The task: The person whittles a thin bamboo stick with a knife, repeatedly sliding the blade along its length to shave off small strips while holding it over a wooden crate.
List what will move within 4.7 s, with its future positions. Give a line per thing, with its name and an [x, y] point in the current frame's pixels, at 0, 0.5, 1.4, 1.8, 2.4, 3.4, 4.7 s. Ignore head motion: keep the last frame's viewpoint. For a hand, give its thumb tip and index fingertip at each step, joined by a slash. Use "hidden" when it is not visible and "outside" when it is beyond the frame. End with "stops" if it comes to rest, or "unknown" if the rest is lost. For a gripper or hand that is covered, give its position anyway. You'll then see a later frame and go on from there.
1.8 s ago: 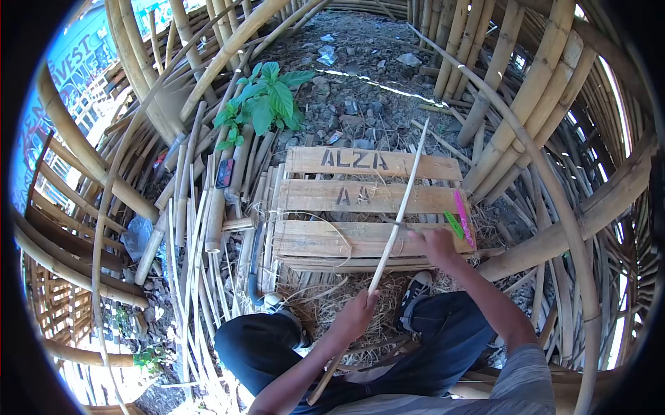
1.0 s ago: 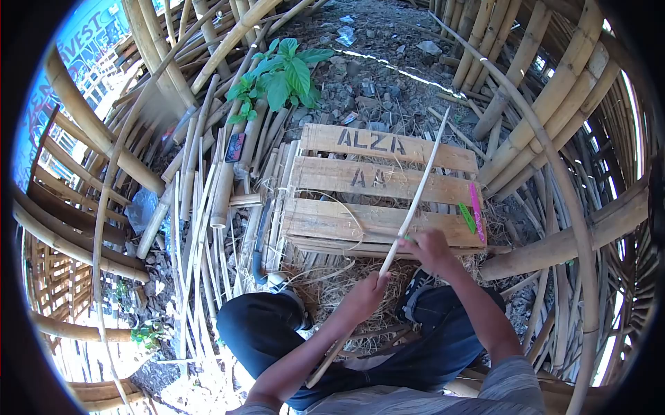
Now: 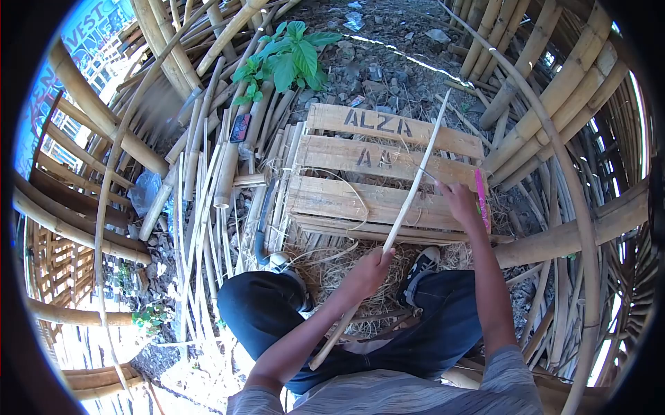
thin bamboo stick: [393, 234] [392, 232] [396, 223] [395, 222] [403, 213] [402, 218] [405, 209]
knife with green handle: [439, 183] [420, 194] [423, 199] [417, 210] [400, 232] [421, 203] [405, 225]
right hand: [436, 183]/[447, 196] [425, 206]/[430, 205] [419, 207]/[427, 209] [415, 214]/[424, 217] [405, 237]/[414, 239] [422, 209]/[428, 211] [409, 230]/[418, 228]

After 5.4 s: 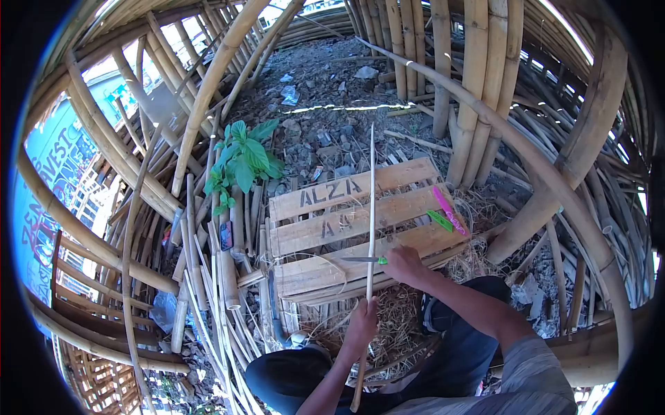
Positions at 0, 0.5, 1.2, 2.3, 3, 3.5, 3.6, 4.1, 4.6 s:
knife with green handle: [377, 260] [374, 274] [376, 265] [380, 275] [389, 239] [375, 277] [381, 253] [393, 239] [376, 258]
right hand: [384, 263]/[393, 262] [386, 278]/[392, 274] [385, 272]/[391, 270] [389, 279]/[396, 275] [397, 248]/[403, 247] [382, 278]/[391, 274] [388, 260]/[397, 258] [398, 249]/[405, 247] [385, 263]/[392, 259]

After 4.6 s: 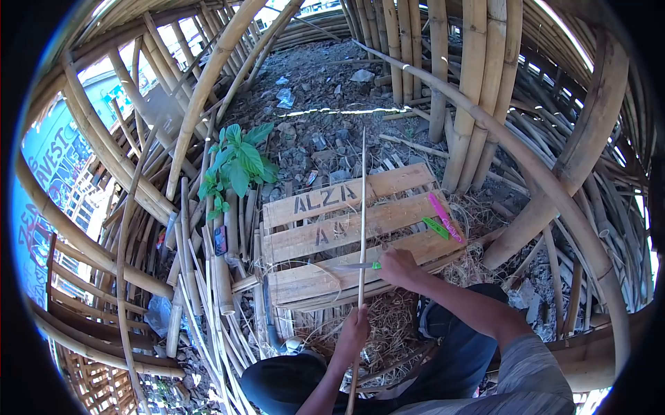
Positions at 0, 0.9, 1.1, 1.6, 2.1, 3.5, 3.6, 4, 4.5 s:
thin bamboo stick: [362, 275] [370, 277] [371, 277] [369, 275] [377, 283] [373, 285] [374, 283] [369, 280] [362, 278]
knife with green handle: [371, 266] [385, 243] [384, 257] [380, 270] [403, 231] [387, 242] [383, 243] [377, 250] [375, 261]
left hand: [363, 307]/[366, 321] [371, 320]/[370, 335] [371, 313]/[372, 329] [369, 312]/[371, 327] [375, 324]/[376, 337] [369, 321]/[375, 334] [372, 320]/[373, 333] [363, 289]/[376, 301] [358, 290]/[366, 301]
right hand: [380, 271]/[387, 266] [390, 250]/[399, 251] [389, 264]/[399, 261] [387, 275]/[395, 271] [409, 236]/[416, 237] [378, 246]/[381, 260] [375, 248]/[379, 261] [367, 256]/[371, 269] [365, 263]/[384, 270]

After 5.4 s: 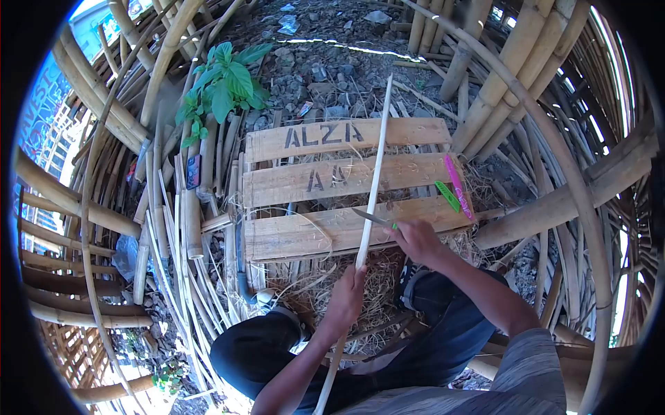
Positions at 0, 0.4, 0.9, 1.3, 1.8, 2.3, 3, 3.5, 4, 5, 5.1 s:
thin bamboo stick: [363, 251] [366, 256] [364, 256] [361, 257] [359, 263] [361, 262] [356, 256] [372, 259] [370, 256] [377, 255] [378, 258]
knife with green handle: [390, 224] [408, 198] [399, 213] [375, 234] [375, 238] [391, 227] [374, 237] [415, 187] [397, 216] [426, 192] [419, 201]
left hand: [361, 269]/[359, 284] [364, 281]/[363, 297] [360, 275]/[359, 289] [359, 269]/[357, 285] [358, 274]/[355, 286] [359, 272]/[360, 289] [353, 275]/[354, 291] [367, 288]/[362, 301] stops
right hand: [384, 236]/[399, 240] [399, 207]/[414, 224] [396, 212]/[411, 224] [375, 241]/[388, 237] [373, 245]/[388, 241] [381, 233]/[391, 229] [371, 243]/[386, 239] [405, 188]/[418, 200] [390, 216]/[404, 226] [418, 189]/[431, 202] [410, 206]/[423, 212]

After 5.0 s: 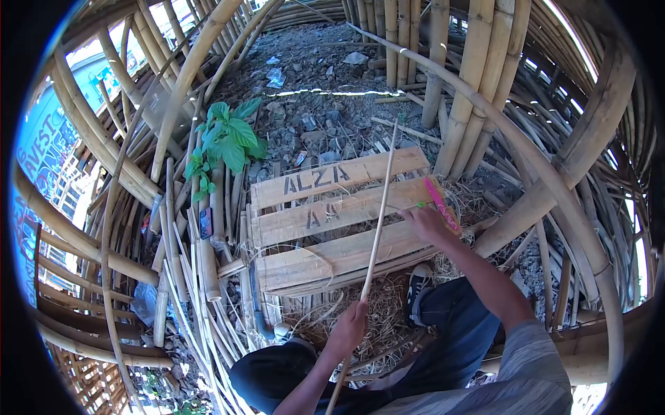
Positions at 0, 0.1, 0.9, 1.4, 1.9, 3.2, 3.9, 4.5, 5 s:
knife with green handle: [409, 214] [404, 222] [391, 236] [394, 222] [377, 242] [378, 250] [390, 234] [382, 235] [379, 251]
right hand: [401, 212]/[416, 221] [396, 228]/[411, 231] [382, 236]/[403, 246] [387, 227]/[402, 237] [374, 248]/[384, 243] [376, 253]/[390, 253] [379, 242]/[394, 247] [376, 234]/[390, 239] [376, 249]/[391, 253]

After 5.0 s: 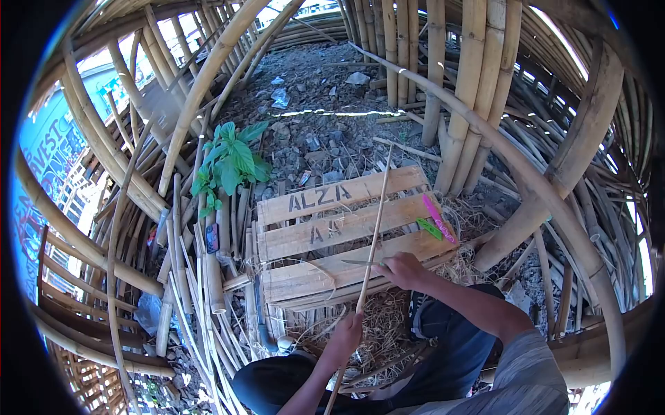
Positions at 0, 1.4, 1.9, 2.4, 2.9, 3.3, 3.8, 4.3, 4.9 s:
thin bamboo stick: [366, 281] [365, 283] [364, 281] [361, 282] [360, 282] [369, 289] [371, 292] [362, 296] [362, 298]
knife with green handle: [379, 265] [385, 245] [382, 245] [382, 238] [371, 255] [384, 230] [393, 224] [393, 219] [387, 228]
left hand: [359, 313]/[362, 326] [362, 314]/[357, 328] [359, 316]/[358, 331] [356, 322]/[353, 335] [348, 333]/[352, 347] [360, 349]/[363, 365] [356, 366]/[359, 380] [342, 394]/[346, 401] [340, 398]/[345, 409]
right hand: [376, 262]/[390, 266] [378, 241]/[392, 244] [377, 247]/[393, 249] [378, 239]/[391, 241] [369, 258]/[383, 255] [381, 233]/[398, 238] [385, 230]/[401, 237] [384, 225]/[399, 232] [380, 227]/[399, 229]

